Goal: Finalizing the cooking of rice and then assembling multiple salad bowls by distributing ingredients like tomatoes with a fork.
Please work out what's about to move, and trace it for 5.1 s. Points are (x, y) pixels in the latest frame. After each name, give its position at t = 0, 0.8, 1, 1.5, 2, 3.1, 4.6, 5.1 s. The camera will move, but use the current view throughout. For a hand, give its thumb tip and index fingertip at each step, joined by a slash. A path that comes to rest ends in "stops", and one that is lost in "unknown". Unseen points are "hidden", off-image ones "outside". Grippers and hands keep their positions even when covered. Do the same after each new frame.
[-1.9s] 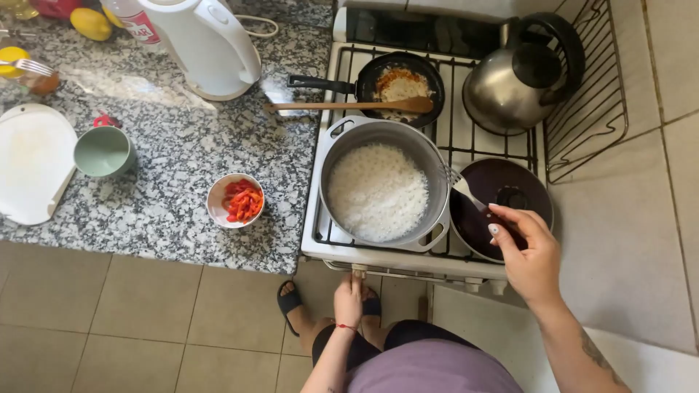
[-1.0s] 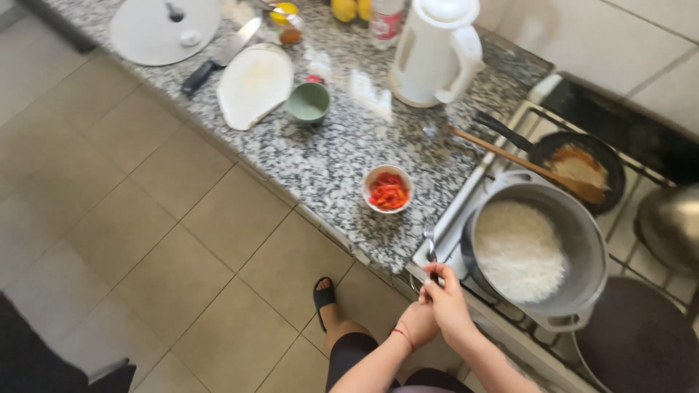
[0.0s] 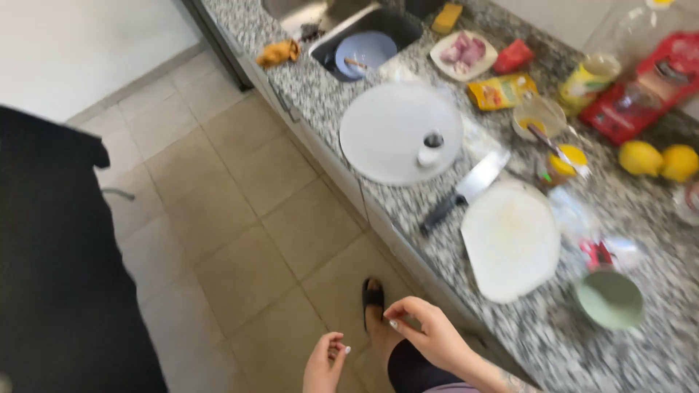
mustard-orange cloth: (278, 52) (289, 52) (291, 70) (301, 58) (366, 136) outside outside outside
spoon with wooden handle: (358, 64) (358, 64) (371, 69) (403, 73) (415, 101) stops
left hand: (344, 348)/(342, 337) (276, 38)/(277, 27) (284, 50)/(285, 52) (292, 36)/(306, 29) (361, 107)/(377, 100) outside outside outside
right hand: (395, 320)/(388, 318) (356, 64)/(354, 51) (364, 73)/(362, 60) (389, 77)/(387, 72) (365, 130)/(381, 128) outside outside outside

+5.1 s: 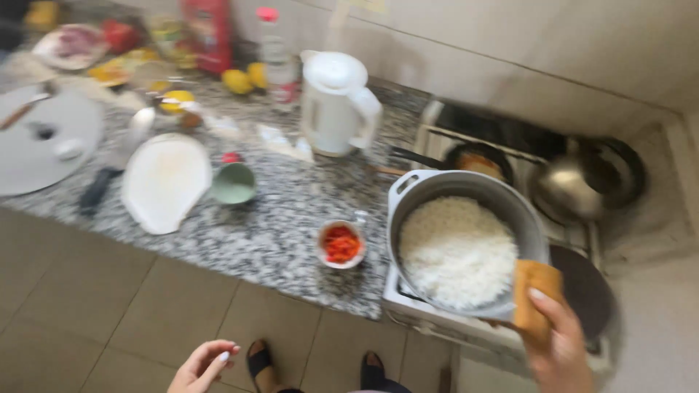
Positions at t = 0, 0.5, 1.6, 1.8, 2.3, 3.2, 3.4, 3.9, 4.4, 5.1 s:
gray two-handled cooking pot: (465, 243) (123, 170) outside outside outside outside outside outside outside outside
mustard-orange cloth: (536, 297) (133, 210) outside outside outside outside outside outside outside outside
left hand: (224, 358)/(232, 348) outside outside outside outside outside outside outside outside outside
right hand: (525, 305)/(526, 285) (125, 256)/(142, 204) outside outside outside outside outside outside outside outside

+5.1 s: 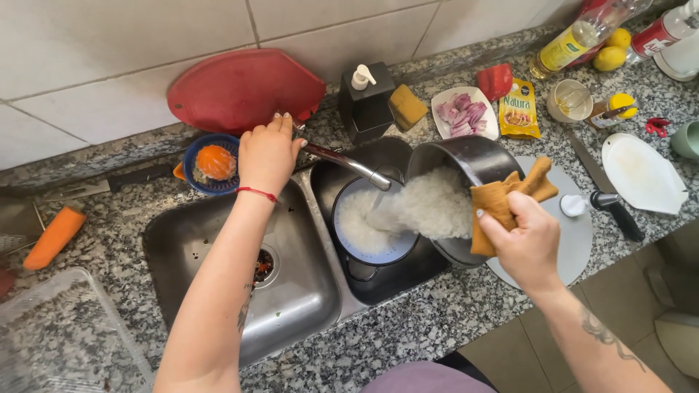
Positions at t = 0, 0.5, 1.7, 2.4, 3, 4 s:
gray two-handled cooking pot: (464, 196) (457, 179) (365, 236) (383, 206) (395, 216) (441, 215)
mustard-orange cloth: (505, 205) (498, 209) (435, 230) (449, 196) (464, 235) (513, 237)
right hand: (480, 213)/(504, 224) (447, 237)/(474, 251) (432, 226)/(422, 214) (450, 196)/(438, 181) (465, 232)/(458, 219) (508, 233)/(505, 216)

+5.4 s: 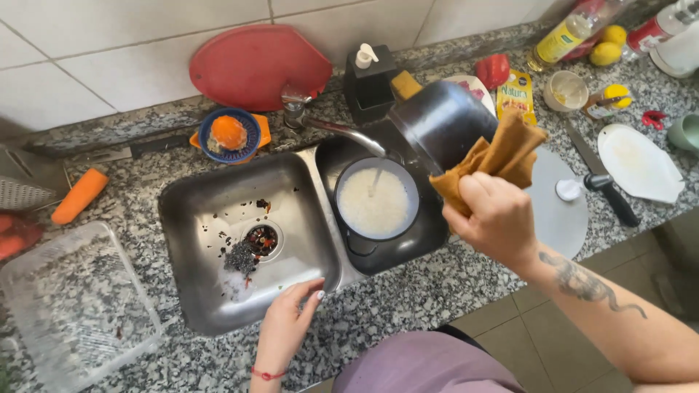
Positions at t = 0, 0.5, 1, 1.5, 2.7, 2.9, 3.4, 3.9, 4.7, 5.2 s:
gray two-handled cooking pot: (446, 131) (616, 210) outside outside outside outside outside outside hidden hidden
mustard-orange cloth: (491, 162) (666, 242) outside outside outside outside outside outside hidden hidden
left hand: (320, 296)/(325, 283) (351, 312)/(342, 289) outside outside outside outside outside outside outside outside
right hand: (454, 194)/(472, 207) (671, 223)/(658, 214) outside outside outside outside outside outside outside outside

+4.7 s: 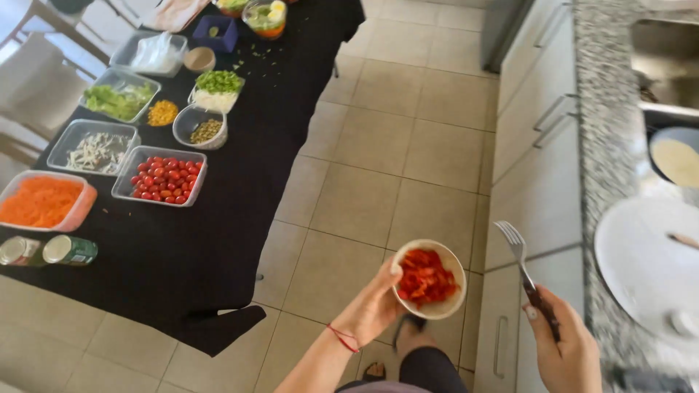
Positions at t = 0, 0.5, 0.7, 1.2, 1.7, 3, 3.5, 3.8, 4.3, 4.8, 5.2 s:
fork with dark handle: (528, 281) outside outside outside outside outside outside outside outside outside outside
small white bowl of chopped red pieces: (428, 279) (360, 62) (335, 15) outside outside (258, 2) outside outside outside outside outside
left hand: (400, 270)/(426, 252) (338, 64)/(347, 66) (319, 16)/(323, 22) outside outside (244, 5)/(248, 16) outside outside outside outside outside
right hand: (534, 310)/(538, 291) (429, 25)/(428, 30) outside outside outside outside outside outside outside outside outside

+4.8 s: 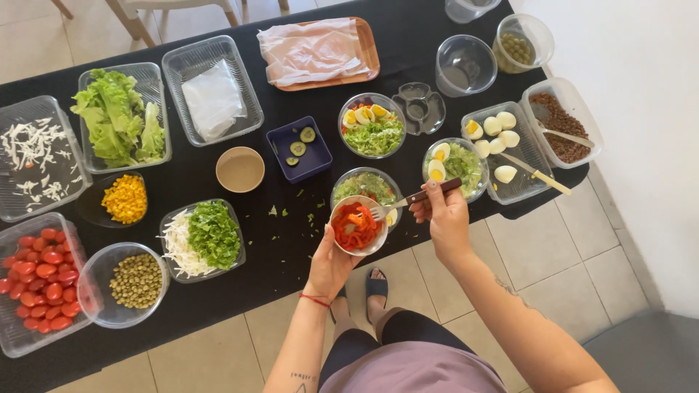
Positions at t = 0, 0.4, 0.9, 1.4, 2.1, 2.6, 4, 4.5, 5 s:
fork with dark handle: (415, 198) (423, 182) (410, 180) (401, 183) (413, 187) (402, 183) (392, 198) (391, 202) (422, 190)
small white bowl of chopped red pieces: (357, 225) (350, 224) (324, 239) (325, 242) (324, 243) (322, 246) (323, 244) (323, 241) (326, 233)
left hand: (327, 222)/(346, 206) (317, 221)/(341, 207) (290, 240)/(315, 227) (292, 244)/(316, 229) (293, 244)/(315, 229) (291, 247)/(312, 231) (289, 243)/(311, 227) (291, 241)/(315, 226) (293, 231)/(320, 220)
right hand: (433, 180)/(424, 190) (447, 163)/(438, 172) (427, 168)/(422, 173) (403, 179)/(404, 179) (437, 170)/(428, 179) (411, 166)/(411, 175) (386, 199)/(387, 195) (387, 204)/(387, 199) (450, 178)/(441, 187)

